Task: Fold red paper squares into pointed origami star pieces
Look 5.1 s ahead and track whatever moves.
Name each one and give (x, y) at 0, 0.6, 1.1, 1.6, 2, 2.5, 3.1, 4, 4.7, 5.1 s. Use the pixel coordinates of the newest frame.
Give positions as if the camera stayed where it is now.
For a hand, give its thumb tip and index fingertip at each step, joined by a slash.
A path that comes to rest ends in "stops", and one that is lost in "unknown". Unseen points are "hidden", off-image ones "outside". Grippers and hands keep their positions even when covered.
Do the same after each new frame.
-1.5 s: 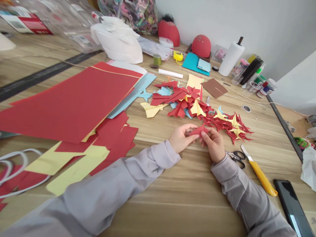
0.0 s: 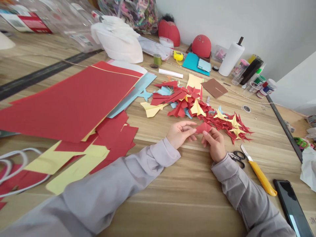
small folded red paper piece: (203, 128) (202, 130) (205, 127) (205, 129) (203, 130) (200, 134) (199, 138) stops
left hand: (199, 130)/(197, 125) (201, 135)/(198, 128) (201, 134)/(199, 127) (201, 134)/(200, 127) (202, 135)/(199, 126) (201, 136)/(198, 129) stops
right hand: (203, 131)/(202, 131) (199, 134)/(199, 135) (203, 131)/(204, 134) (209, 127)/(205, 136) (205, 130)/(206, 139) (203, 131)/(204, 140) (199, 134)/(200, 139) (200, 135)/(200, 134) (202, 133)/(201, 134) (201, 133)/(202, 136)

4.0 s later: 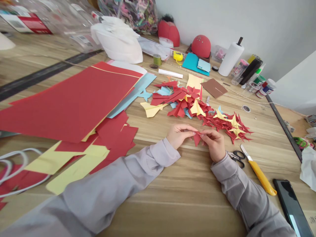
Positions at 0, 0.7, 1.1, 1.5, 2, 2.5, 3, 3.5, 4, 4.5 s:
left hand: (199, 133)/(198, 131) (201, 134)/(198, 131) (200, 133)/(198, 131) (199, 132)/(199, 129) (200, 136)/(198, 132) (201, 137)/(199, 131) (200, 131)/(199, 130) (197, 129)/(200, 124) (198, 133)/(201, 129) (200, 133)/(197, 130)
right hand: (200, 134)/(200, 134) (201, 133)/(201, 134) (200, 133)/(201, 136) (201, 133)/(201, 137) (200, 134)/(201, 139) (202, 132)/(203, 136) (200, 133)/(201, 136) (203, 131)/(203, 139) (205, 130)/(204, 138) (201, 132)/(201, 140)

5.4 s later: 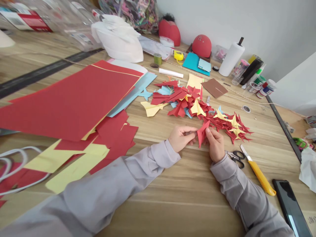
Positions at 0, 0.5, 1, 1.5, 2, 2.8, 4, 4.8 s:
small folded red paper piece: (202, 133) (200, 132) (200, 133) (201, 134) (199, 135) (200, 136) (196, 139) (195, 138)
left hand: (199, 135)/(201, 132) (200, 133)/(199, 131) (200, 133)/(196, 126) (200, 133)/(196, 130) (200, 134)/(197, 129) (202, 136)/(198, 127) (200, 131)/(197, 131) (197, 126)/(194, 128)
right hand: (206, 130)/(203, 138) (201, 133)/(204, 126) (200, 132)/(203, 134) (200, 133)/(204, 138) (199, 134)/(200, 138) (199, 135)/(203, 140) (196, 137)/(201, 142) (196, 138)/(201, 142)

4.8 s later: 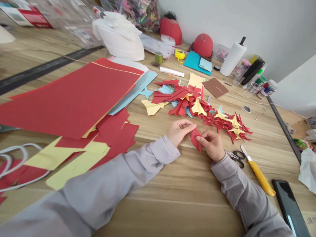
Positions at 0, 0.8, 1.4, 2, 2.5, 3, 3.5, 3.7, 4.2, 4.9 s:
small folded red paper piece: (196, 138) (199, 136) (200, 135) (202, 139) (204, 138) (206, 135) (203, 136) (202, 134) (204, 131) (197, 133)
left hand: (198, 126)/(194, 128) (202, 136)/(200, 132) (202, 136)/(200, 131) (203, 142)/(203, 133) (202, 144)/(202, 132) (202, 144)/(204, 134) (204, 144)/(203, 130) (203, 144)/(203, 129) (202, 136)/(199, 118) (199, 130)/(199, 122)
right hand: (196, 137)/(201, 141) (199, 135)/(204, 140) (201, 132)/(204, 138) (199, 134)/(204, 139) (205, 130)/(208, 138) (212, 127)/(212, 135) (207, 130)/(208, 137) (204, 131)/(205, 138) (205, 130)/(207, 138) (202, 134)/(203, 130)

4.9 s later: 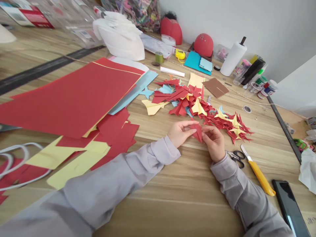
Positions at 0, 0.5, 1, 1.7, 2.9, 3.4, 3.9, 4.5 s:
left hand: (199, 130)/(200, 122) (199, 129)/(200, 124) (200, 131)/(199, 127) stops
right hand: (202, 134)/(203, 130) (201, 134)/(201, 133) (199, 135)/(200, 135) (202, 132)/(205, 133) (200, 133)/(202, 138) stops

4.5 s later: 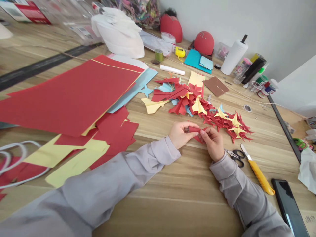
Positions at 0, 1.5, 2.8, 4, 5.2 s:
small folded red paper piece: (197, 134) (197, 135) (198, 135) (200, 131) (204, 135)
right hand: (201, 131)/(203, 137) (200, 133)/(200, 137) (202, 131)/(201, 137) (200, 131)/(201, 131) (201, 132)/(199, 132)

